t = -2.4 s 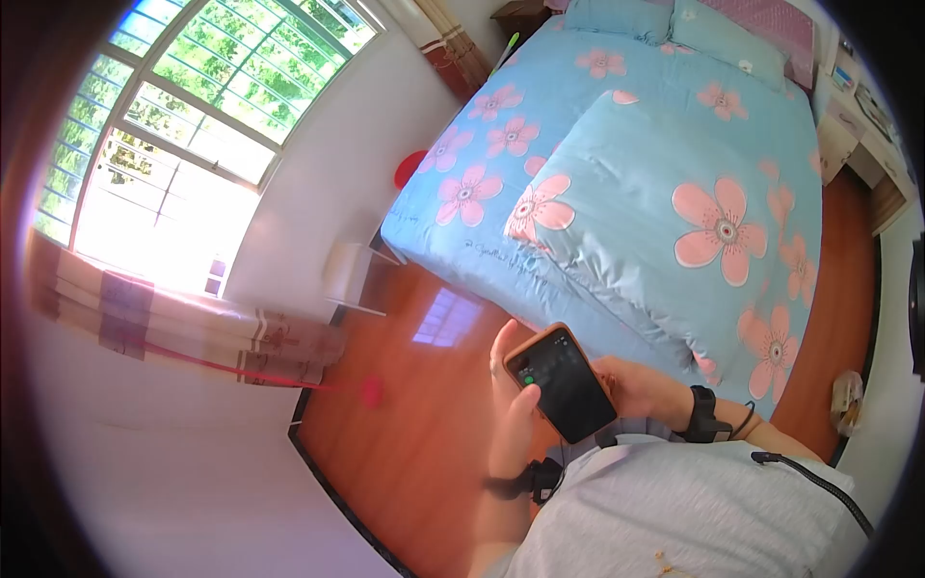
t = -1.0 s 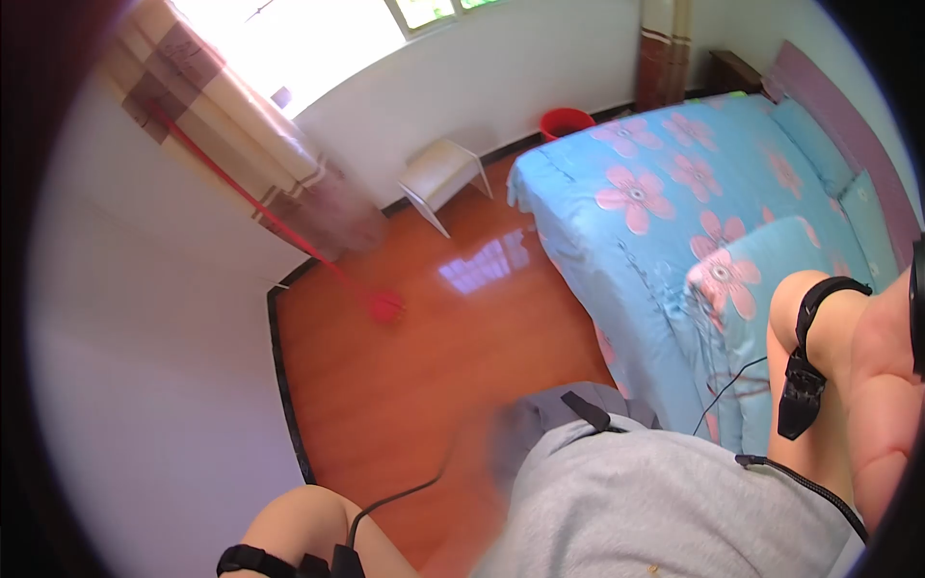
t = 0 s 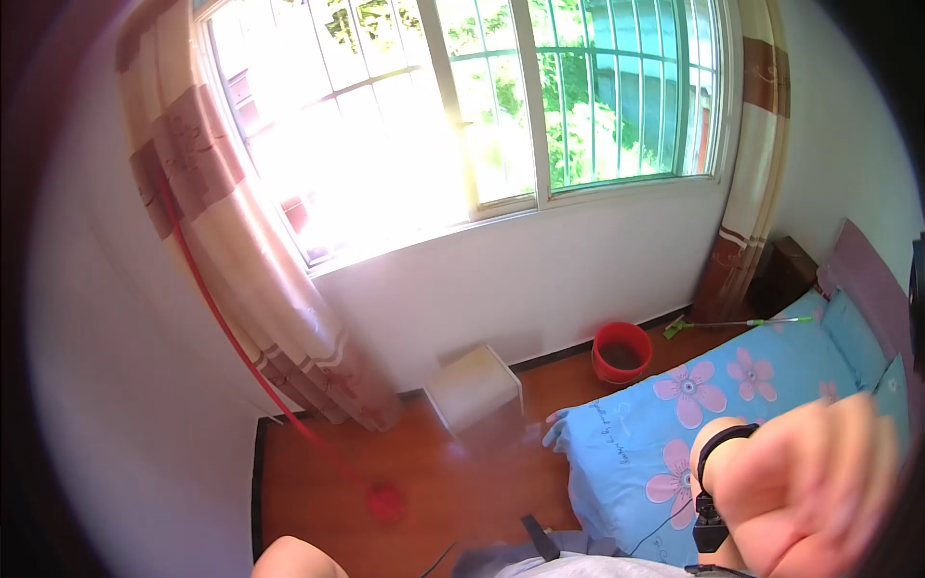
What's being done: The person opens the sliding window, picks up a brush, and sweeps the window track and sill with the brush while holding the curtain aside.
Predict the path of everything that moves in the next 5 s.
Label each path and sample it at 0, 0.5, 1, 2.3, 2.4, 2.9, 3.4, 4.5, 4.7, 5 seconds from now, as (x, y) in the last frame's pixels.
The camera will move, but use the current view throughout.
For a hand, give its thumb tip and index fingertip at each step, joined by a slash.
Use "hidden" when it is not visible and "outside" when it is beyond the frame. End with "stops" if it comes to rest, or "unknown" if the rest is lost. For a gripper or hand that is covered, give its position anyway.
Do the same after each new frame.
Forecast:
sliding glass window sash: (622, 90) (622, 90) (622, 90) (622, 90) (622, 90) (622, 90) (622, 90) (622, 90) (622, 90) (631, 127)

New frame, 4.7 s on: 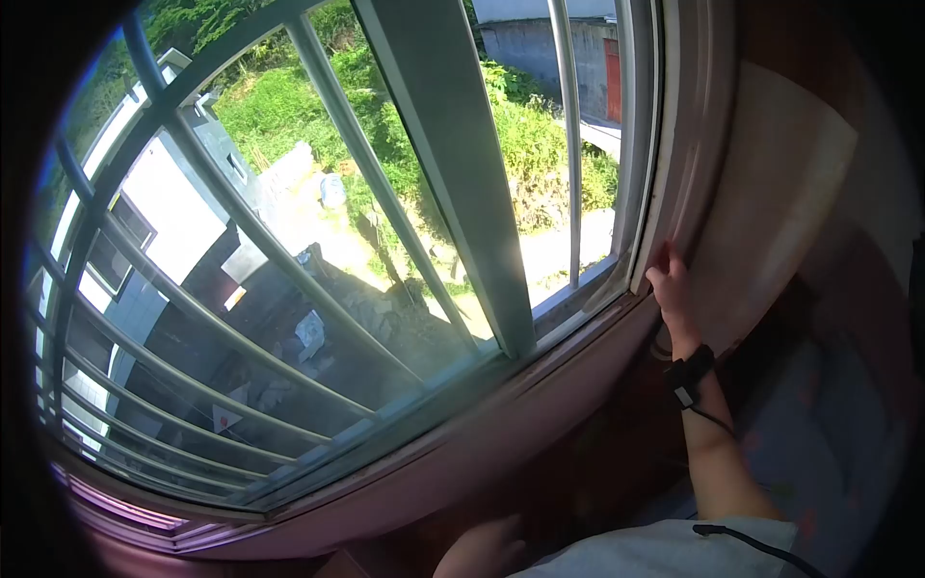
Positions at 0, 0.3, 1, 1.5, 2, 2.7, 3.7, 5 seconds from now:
wooden-handled brush: hidden hidden hidden hidden (600, 280) hidden (587, 316) (362, 519)
sliding glass window sash: (340, 246) (334, 258) (273, 327) (246, 342) (303, 237) (245, 296) (222, 462) (222, 462)
left hand: (515, 554)/(519, 532) (481, 576)/(494, 566) (435, 568)/(432, 547) (443, 546)/(440, 523) (427, 476)/(433, 451) (245, 493)/(210, 496) (244, 531)/(215, 531) outside
right hand: (645, 271)/(655, 245) (647, 269)/(651, 241) (649, 260)/(656, 265) (598, 310)/(598, 292) (537, 370)/(549, 317) (544, 318)/(536, 309) (584, 326)/(575, 316) (325, 536)/(317, 523)

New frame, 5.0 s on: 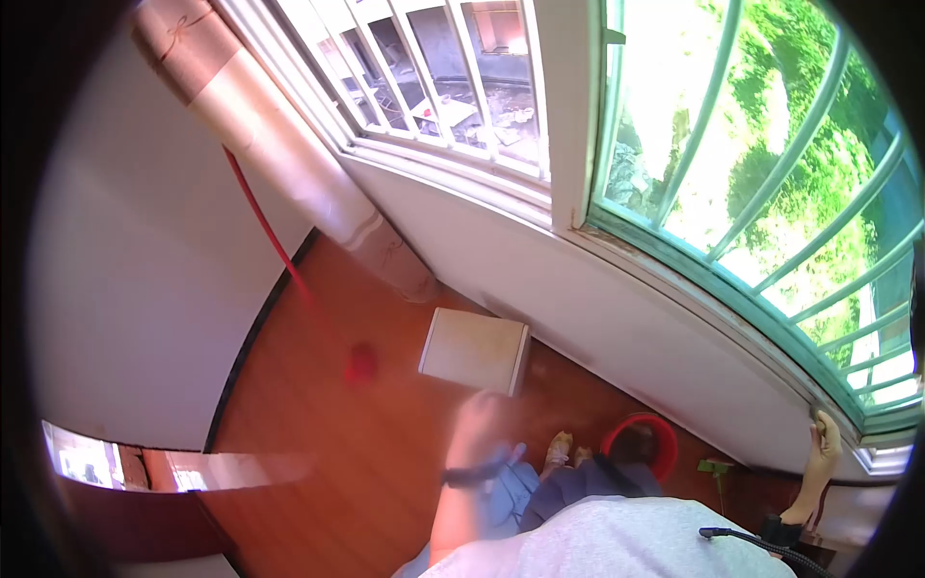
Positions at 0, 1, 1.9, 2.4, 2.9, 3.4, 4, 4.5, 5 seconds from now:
small white stool: (474, 350) (474, 350) (474, 352) (451, 362) (425, 439) (396, 430) hidden hidden hidden
wooden-handled brush: (819, 426) (772, 373) (626, 332) (609, 327) (556, 317) (439, 272) (471, 156) (456, 147) (414, 125)
beige and brown patterned curtain: (275, 144) (275, 144) (275, 144) (275, 144) (275, 144) (275, 144) (275, 144) (282, 88) (271, 105)
left hand: (512, 401)/(509, 389) (460, 382)/(469, 392) (456, 368)/(456, 373) (425, 372)/(429, 375) (412, 464)/(422, 461) (372, 446)/(375, 450) (350, 269)/(351, 267) (360, 164)/(362, 155) (344, 162)/(345, 154)
right hand: (824, 425)/(830, 411) (766, 365)/(765, 352) (601, 334)/(596, 324) (584, 329)/(578, 319) (532, 320)/(523, 312) (426, 279)/(418, 270) (472, 152)/(469, 137) (446, 141)/(447, 130) (395, 119)/(398, 111)

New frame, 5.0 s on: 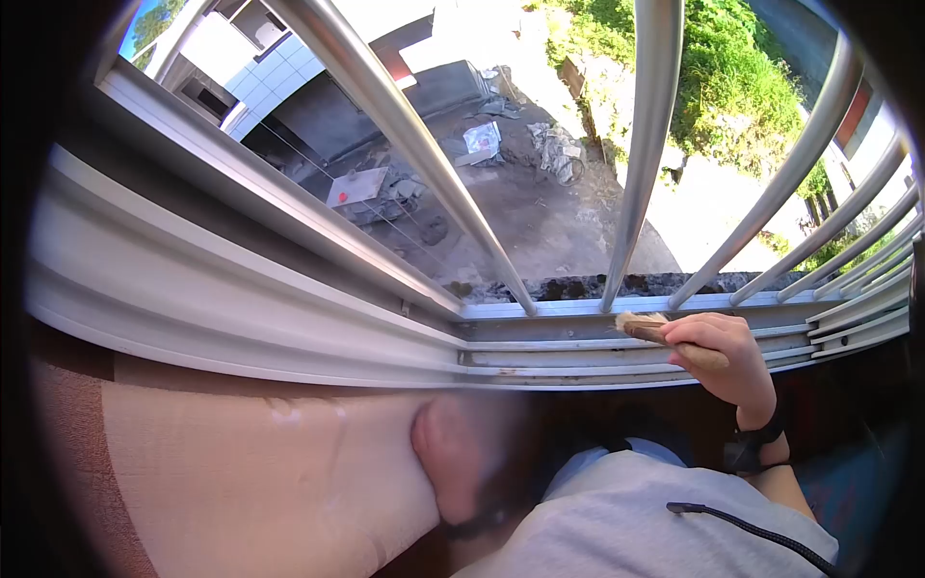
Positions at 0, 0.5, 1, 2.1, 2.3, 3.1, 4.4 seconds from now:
wooden-handled brush: (665, 337) (457, 326) (453, 318) (437, 314) (427, 308) stops
beige and brown patterned curtain: (260, 470) (264, 475) (264, 463) (242, 474) (243, 480) (256, 481) (264, 462)
left hand: (462, 420)/(452, 404) (449, 452)/(439, 441) (447, 452)/(438, 441) (453, 460)/(443, 449) (455, 460)/(444, 452) (462, 466)/(449, 459) (460, 473)/(448, 463)
right hand: (654, 355)/(659, 336) (457, 333)/(457, 324) (460, 328)/(460, 314) (452, 318)/(453, 312) (464, 316)/(459, 309) (456, 313)/(456, 308) (443, 316)/(442, 312)

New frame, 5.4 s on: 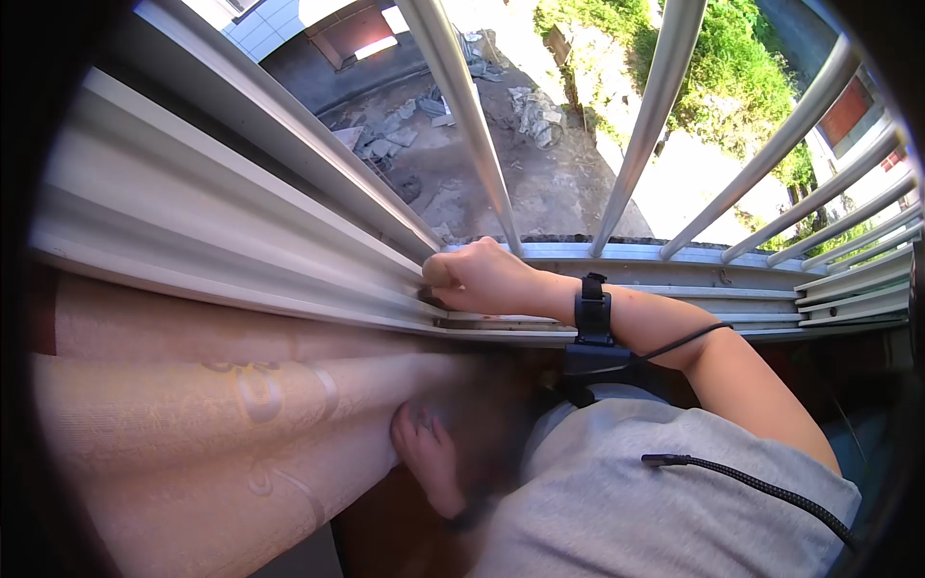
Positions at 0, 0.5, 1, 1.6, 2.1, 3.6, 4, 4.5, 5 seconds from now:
wooden-handled brush: (435, 279) (440, 272) (463, 265) (465, 251) (479, 249) (443, 309) (438, 306) (470, 312) (469, 311)
beige and brown patterned curtain: (238, 412) (231, 402) (231, 403) (231, 431) (236, 441) (214, 427) (216, 424) (211, 413) (214, 409)
left hand: (441, 416)/(429, 406) (435, 410)/(425, 398) (432, 407)/(423, 397) (445, 429)/(434, 418) (460, 448)/(448, 439) (416, 410)/(402, 400) (405, 423)/(391, 415) (406, 419)/(394, 411) (405, 414)/(393, 405)
right hand: (446, 288)/(450, 280) (445, 286)/(454, 277) (471, 281)/(478, 273) (473, 271)/(483, 259) (498, 269)/(498, 260) (459, 324)/(455, 313) (450, 320)/(449, 313) (447, 323)/(462, 327) (457, 307)/(480, 320)

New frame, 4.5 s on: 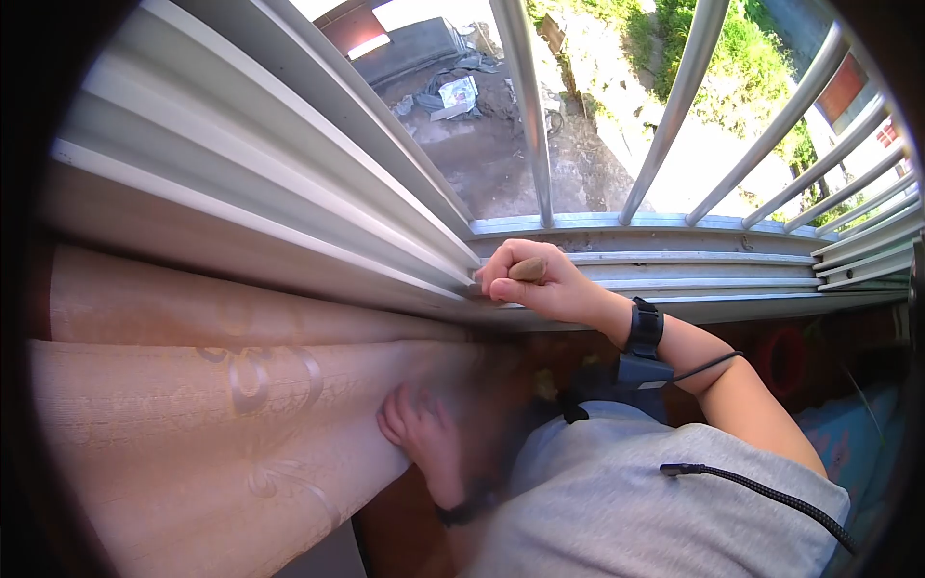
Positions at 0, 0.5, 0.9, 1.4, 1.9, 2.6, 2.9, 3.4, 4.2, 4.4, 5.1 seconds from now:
wooden-handled brush: (517, 272) (516, 271) (514, 257) (486, 266) (502, 269) (526, 253) (499, 260) (532, 271) (500, 316) (575, 272) (520, 271)
beige and brown patterned curtain: (231, 405) (234, 400) (228, 408) (225, 413) (228, 411) (231, 402) (228, 392) (227, 378) (233, 350) (227, 347) (232, 356)
left hand: (443, 398)/(429, 390) (441, 393)/(429, 384) (438, 398)/(425, 388) (444, 398)/(430, 387) (446, 395)/(432, 385) (439, 393)/(426, 384) (433, 388)/(422, 379) (427, 381)/(416, 372) (416, 375)/(405, 364) (410, 374)/(401, 363) (408, 381)/(398, 371)
right hand: (495, 284)/(510, 288) (504, 268)/(527, 281) (490, 259)/(511, 273) (469, 270)/(499, 273) (475, 266)/(496, 275) (496, 267)/(518, 273) (470, 268)/(487, 278) (500, 262)/(513, 278) (486, 291)/(505, 300) (550, 262)/(560, 276) (492, 263)/(506, 277)

